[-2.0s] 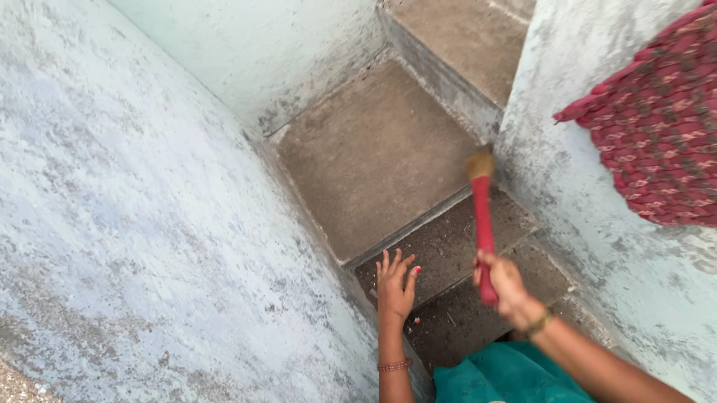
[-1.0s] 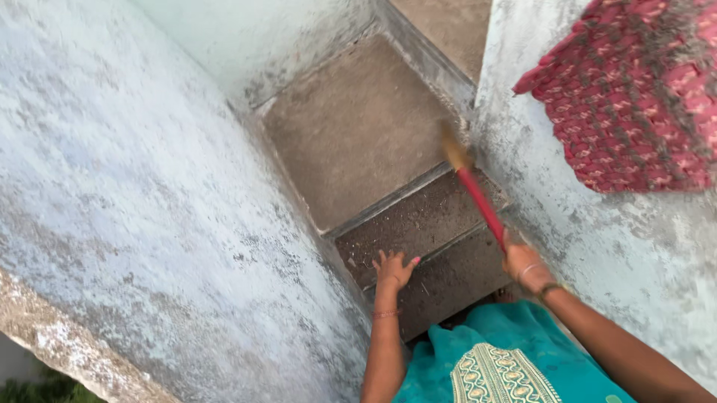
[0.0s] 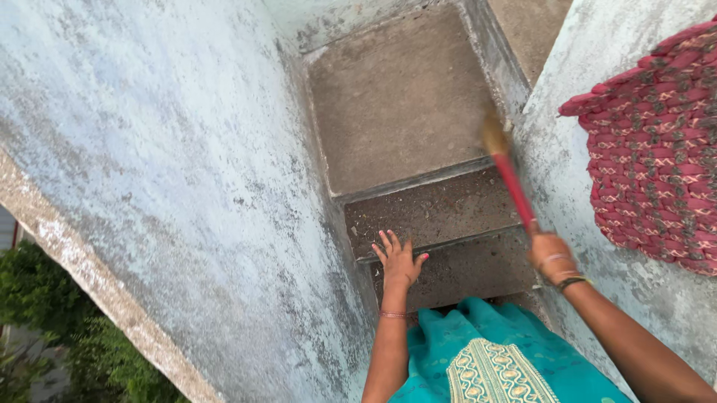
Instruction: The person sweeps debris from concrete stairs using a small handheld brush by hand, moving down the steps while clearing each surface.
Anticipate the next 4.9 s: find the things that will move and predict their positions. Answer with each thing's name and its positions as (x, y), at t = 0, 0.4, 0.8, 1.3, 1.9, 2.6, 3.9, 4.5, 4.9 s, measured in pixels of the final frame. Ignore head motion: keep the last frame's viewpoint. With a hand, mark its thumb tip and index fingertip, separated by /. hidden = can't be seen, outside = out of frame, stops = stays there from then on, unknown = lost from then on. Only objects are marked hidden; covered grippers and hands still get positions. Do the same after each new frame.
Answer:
hand broom with red handle: (514, 188) (482, 170) (425, 199) (461, 65) (456, 157) (365, 130) (493, 215) (526, 258) (524, 259)
left hand: (427, 256)/(409, 239) (422, 255)/(404, 239) (413, 260)/(397, 247) (401, 253)/(388, 241) (388, 252)/(375, 243) (390, 266)/(376, 255) (397, 279)/(385, 266) (415, 268)/(405, 255) (427, 267)/(415, 253)
right hand: (527, 235)/(532, 233) (529, 230)/(528, 200) (479, 240)/(476, 229) (475, 103)/(483, 86) (512, 207)/(524, 205) (401, 143)/(400, 137) (503, 280)/(514, 252) (526, 321)/(544, 303) (524, 316)/(537, 300)

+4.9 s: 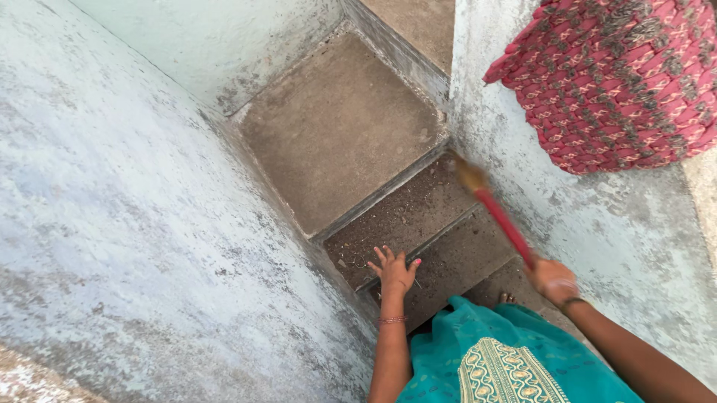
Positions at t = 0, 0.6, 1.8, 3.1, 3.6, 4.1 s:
hand broom with red handle: (500, 217) (484, 223) (498, 209) (497, 221) (512, 227) (535, 238)
left hand: (419, 261)/(403, 252) (435, 258)/(420, 249) (448, 251)/(433, 241) (452, 257)/(437, 245) (440, 257)/(425, 248) (439, 256)/(424, 247)
right hand: (522, 268)/(527, 249) (536, 281)/(532, 255) (529, 259)/(534, 240) (542, 279)/(546, 261) (556, 285)/(554, 259) (580, 308)/(578, 281)

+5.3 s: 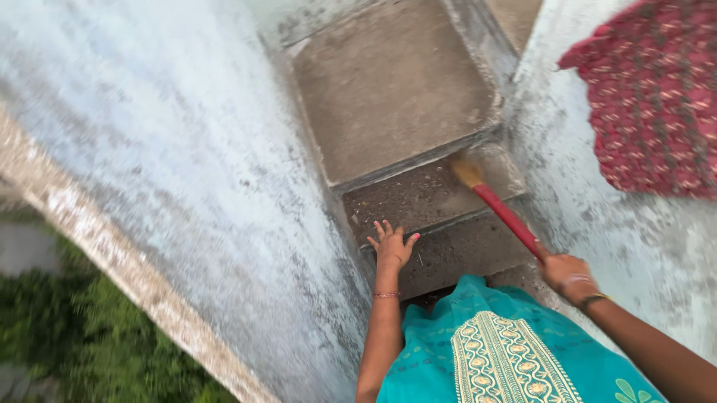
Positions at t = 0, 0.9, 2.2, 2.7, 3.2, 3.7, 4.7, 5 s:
hand broom with red handle: (501, 209) (477, 201) (421, 265) (411, 274) (424, 271) (415, 263) (430, 275) (432, 291)
left hand: (418, 236)/(404, 228) (387, 269)/(378, 260) (364, 346)/(355, 338) (421, 330)/(398, 312) (428, 332)/(407, 311) (433, 330)/(412, 311) (422, 316)/(401, 312) (428, 323)/(406, 320)
right hand: (539, 263)/(538, 241) (537, 242)/(528, 217) (446, 295)/(451, 293) (429, 307)/(433, 301) (435, 296)/(435, 294) (424, 281)/(424, 283) (457, 305)/(456, 294) (465, 326)/(461, 303)

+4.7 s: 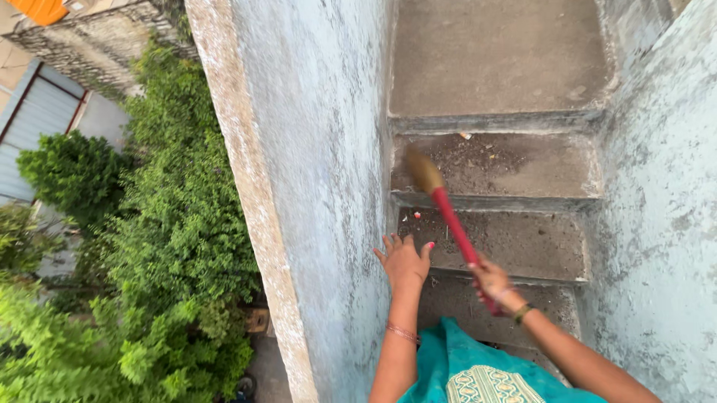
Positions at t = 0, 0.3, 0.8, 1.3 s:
hand broom with red handle: (453, 224) (448, 236) (443, 244) (446, 237)
left hand: (429, 245)/(407, 236) (432, 256)/(409, 248) (430, 262)/(408, 255) (428, 264)/(406, 252)
right hand: (469, 263)/(470, 258) (469, 285)/(474, 264) (465, 279)/(466, 263) (455, 273)/(457, 260)

